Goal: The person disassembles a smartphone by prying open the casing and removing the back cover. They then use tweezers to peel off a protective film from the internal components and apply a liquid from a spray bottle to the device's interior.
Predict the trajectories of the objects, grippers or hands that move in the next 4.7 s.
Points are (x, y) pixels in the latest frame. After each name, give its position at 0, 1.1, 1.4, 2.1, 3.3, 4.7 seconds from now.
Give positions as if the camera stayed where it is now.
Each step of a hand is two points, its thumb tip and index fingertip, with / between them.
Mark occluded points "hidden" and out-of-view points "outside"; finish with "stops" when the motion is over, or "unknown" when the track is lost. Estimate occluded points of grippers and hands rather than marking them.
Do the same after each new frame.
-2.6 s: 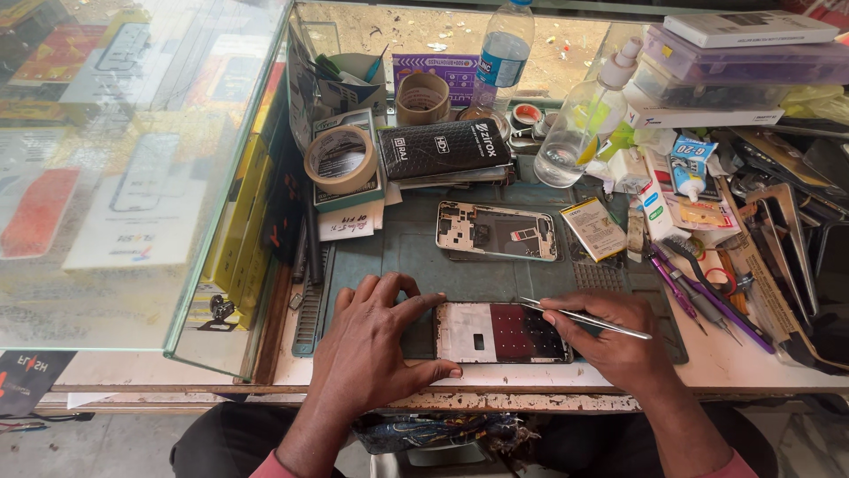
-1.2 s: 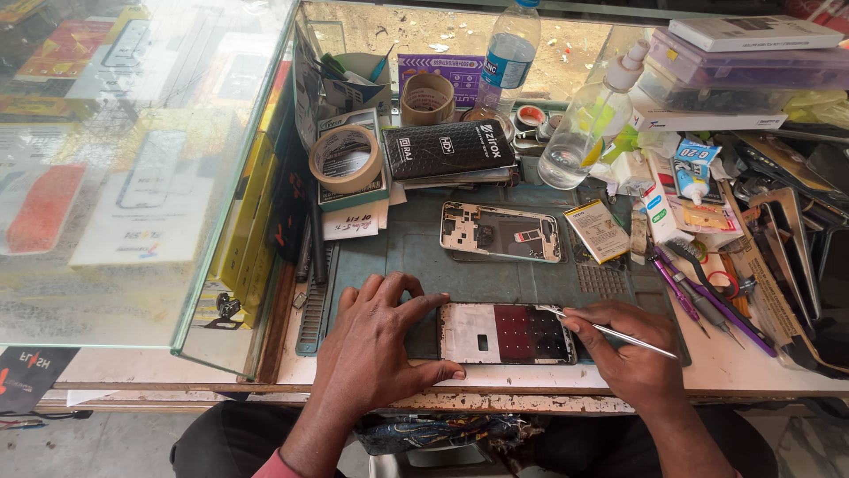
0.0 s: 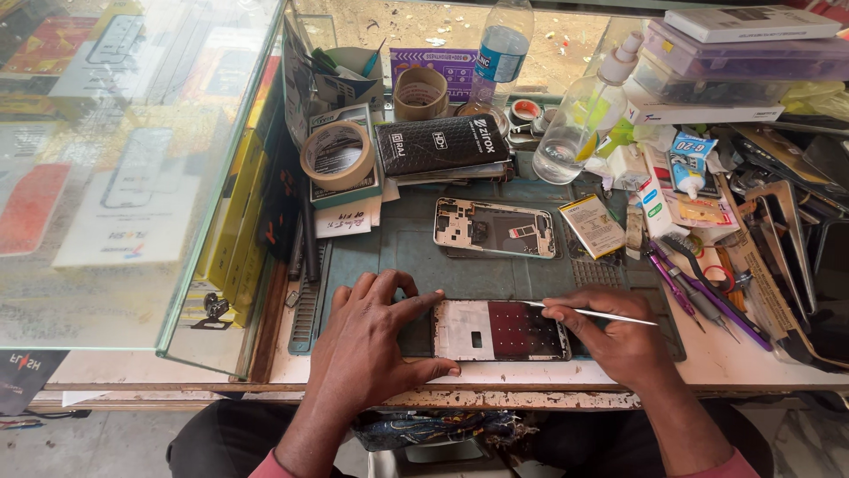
phone display frame with dark dotted panel: (500, 331) (538, 381) (538, 381) (538, 381) (508, 354) (504, 345)
metal tweezers: (592, 313) (610, 343) (633, 329) (633, 315) (591, 286) (617, 336)
left hand: (460, 385)/(437, 296) (529, 336)/(527, 323) (501, 305)/(498, 312) (408, 313)/(410, 301) (464, 394)/(437, 298) (459, 385)/(433, 299)
right hand: (554, 314)/(550, 304) (565, 347)/(560, 325) (612, 329)/(598, 312) (599, 302)/(591, 285) (595, 319)/(587, 291) (557, 337)/(561, 292)

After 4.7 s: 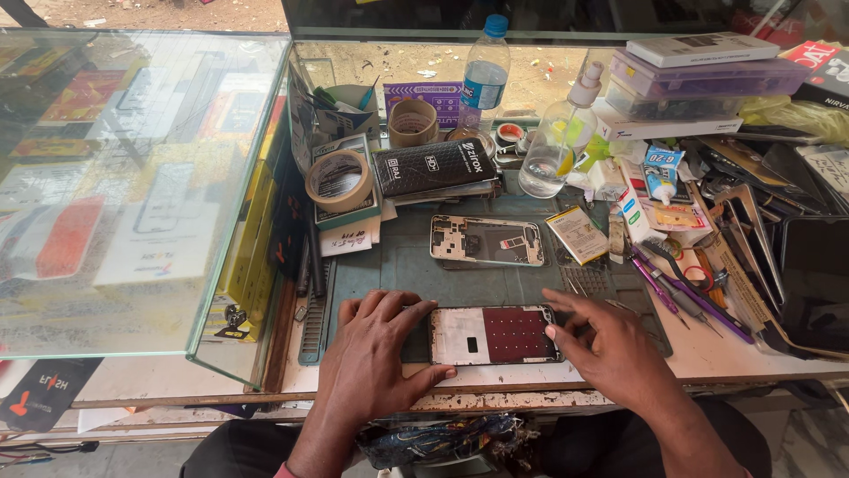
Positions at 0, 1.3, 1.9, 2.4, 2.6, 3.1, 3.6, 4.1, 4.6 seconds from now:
cream masking tape roll: (340, 179) (337, 175) (414, 303) (502, 445) (506, 434) (505, 433) (509, 429) (520, 424) (506, 422)
left hand: (457, 377)/(431, 300) (357, 201)/(350, 178) (418, 335)/(404, 316) (470, 463)/(461, 455) (473, 445)/(477, 447) outside/(506, 427) (493, 466)/(514, 424) (511, 462)/(521, 424) (508, 466)/(507, 423)
right hand: (547, 332)/(549, 291) (613, 294)/(612, 285) (571, 366)/(583, 344) (539, 443)/(522, 397) (533, 429)/(524, 377) (538, 417)/(520, 376) (536, 402)/(524, 365) (533, 397)/(521, 367) (549, 423)/(541, 385)

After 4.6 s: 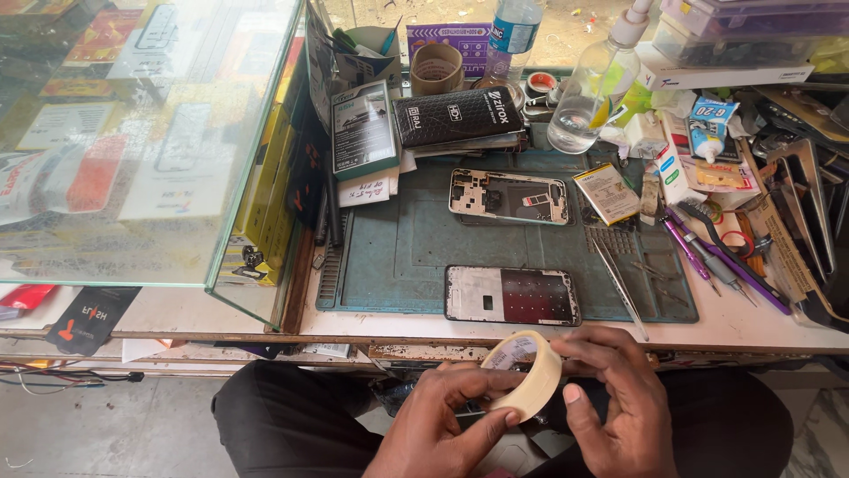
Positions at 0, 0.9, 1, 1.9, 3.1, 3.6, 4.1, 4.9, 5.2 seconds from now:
phone display frame with dark dotted panel: (511, 295) (511, 295) (511, 295) (511, 295) (511, 295) (511, 295) (511, 295) (532, 284) (535, 278)
cream masking tape roll: (521, 376) (499, 363) (499, 364) (502, 368) (495, 397) (485, 394) (389, 128) (375, 131) (375, 131)
small piece of masking tape: hidden hidden hidden hidden (523, 433) (545, 394) (562, 362) (603, 271) (602, 269)
left hand: (522, 419)/(523, 378) (525, 420)/(537, 385) (523, 421)/(538, 388) (507, 433)/(522, 396) (504, 430)/(503, 418) (488, 415)/(483, 407) (410, 153)/(408, 154) (528, 337)/(539, 250) (521, 319)/(530, 251)
right hand: (567, 381)/(561, 343) (559, 405)/(559, 387) (558, 406)/(558, 390) (555, 408)/(555, 401) (515, 430)/(534, 424) (548, 451)/(542, 450) (576, 375)/(571, 366) (579, 329)/(615, 281) (579, 322)/(610, 280)

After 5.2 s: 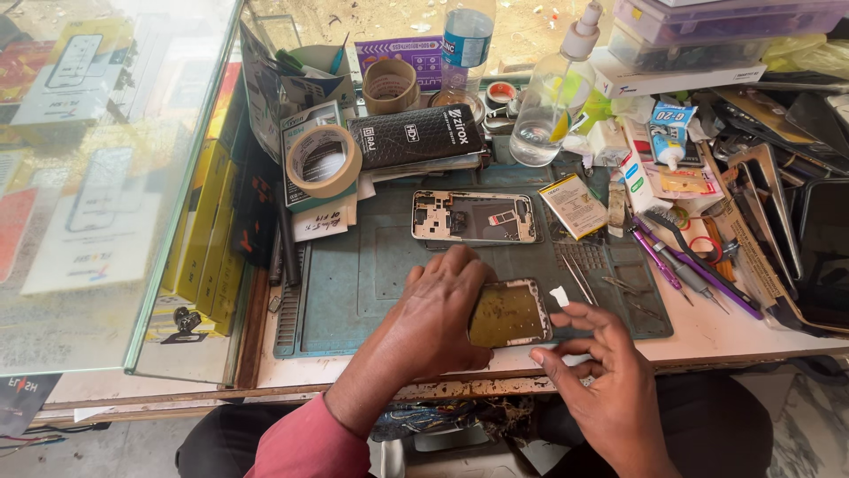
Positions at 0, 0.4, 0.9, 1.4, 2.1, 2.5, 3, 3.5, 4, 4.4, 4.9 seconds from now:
phone display frame with dark dotted panel: (491, 315) (501, 298) (506, 401) (510, 417) (507, 441) (511, 445) (512, 444) (511, 442) (512, 441) (514, 443) (512, 449)
small piece of masking tape: (560, 296) (591, 270) (562, 270) (519, 366) (500, 371) (499, 370) (502, 375) (510, 370) (498, 368) (508, 374) (503, 381)
left hand: (480, 358)/(485, 285) (503, 349)/(498, 255) (480, 354)/(491, 319) (477, 377)/(481, 345) (493, 389)/(501, 367) (501, 389)/(501, 366) (501, 392)/(501, 366) (494, 385)/(497, 364) (490, 380)/(492, 359) (492, 385)/(498, 361) (493, 384)/(505, 365)
right hand: (541, 354)/(569, 307) (568, 317)/(593, 283) (560, 332)/(568, 285) (529, 374)/(530, 366) (514, 375)/(520, 365) (515, 374)/(520, 361) (514, 375)/(518, 363) (526, 376)/(527, 369) (519, 385)/(509, 375) (525, 377)/(519, 375) (511, 384)/(519, 378)

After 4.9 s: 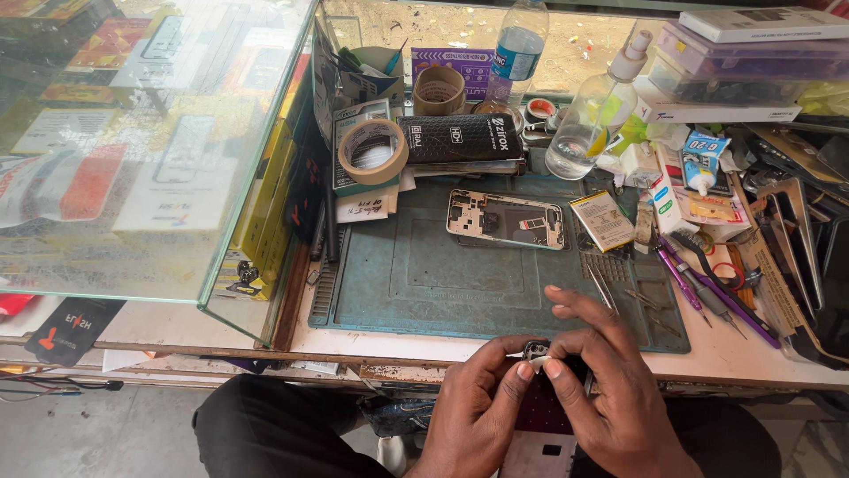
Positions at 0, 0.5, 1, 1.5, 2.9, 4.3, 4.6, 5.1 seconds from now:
phone display frame with dark dotted panel: (543, 422) (538, 422) (534, 421) (533, 421) (539, 422) (530, 425) stops
small piece of masking tape: (539, 361) (531, 353) (531, 352) (530, 351) (530, 357) (517, 358) stops
left hand: (530, 362)/(539, 349) (528, 364)/(535, 348) (526, 364)/(533, 346) (526, 364)/(532, 345) (529, 371)/(529, 339) (513, 358)/(525, 360) (512, 357)/(526, 361) (511, 360)/(517, 367)
right hand: (547, 364)/(553, 360) (538, 356)/(548, 353) (531, 354)/(545, 351) (529, 352)/(544, 350) (535, 356)/(544, 348) (536, 382)/(528, 355) (531, 388)/(527, 365) (531, 375)/(525, 351)

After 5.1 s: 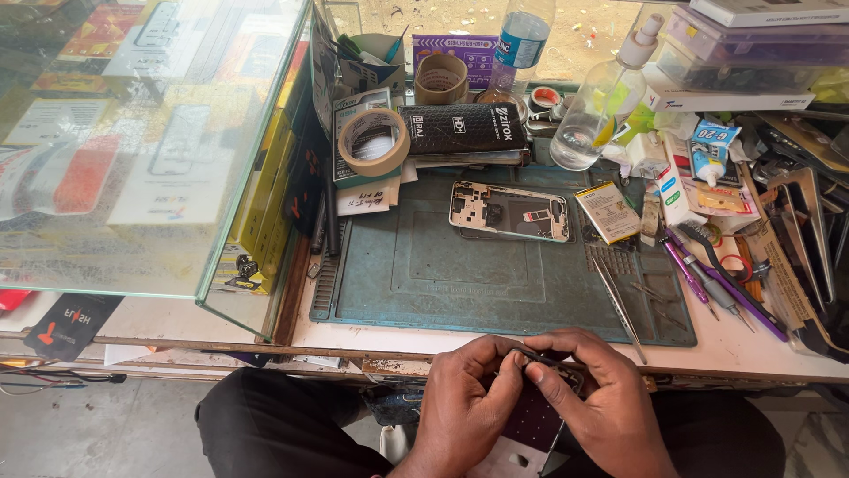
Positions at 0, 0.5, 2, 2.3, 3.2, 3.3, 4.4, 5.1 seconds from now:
phone display frame with dark dotted panel: (531, 425) (533, 433) (523, 427) (491, 400) (481, 343) (470, 356) (466, 367) (474, 366)
clear spray bottle: (600, 106) (600, 106) (600, 106) (600, 106) (621, 298) (600, 321) (629, 389) (619, 390)
left hand: (516, 357)/(522, 364) (508, 373)/(532, 365) (515, 362)/(528, 359) (457, 327)/(472, 327) (483, 252)/(503, 260) (496, 261)/(516, 268) (504, 278)/(521, 290) (514, 274)/(527, 287)
right hand: (536, 372)/(530, 348) (531, 366)/(533, 354) (527, 359)/(522, 342) (630, 204)/(645, 171) (581, 319)/(603, 203) (569, 344)/(544, 227) (572, 389)/(556, 299) (573, 398)/(578, 294)

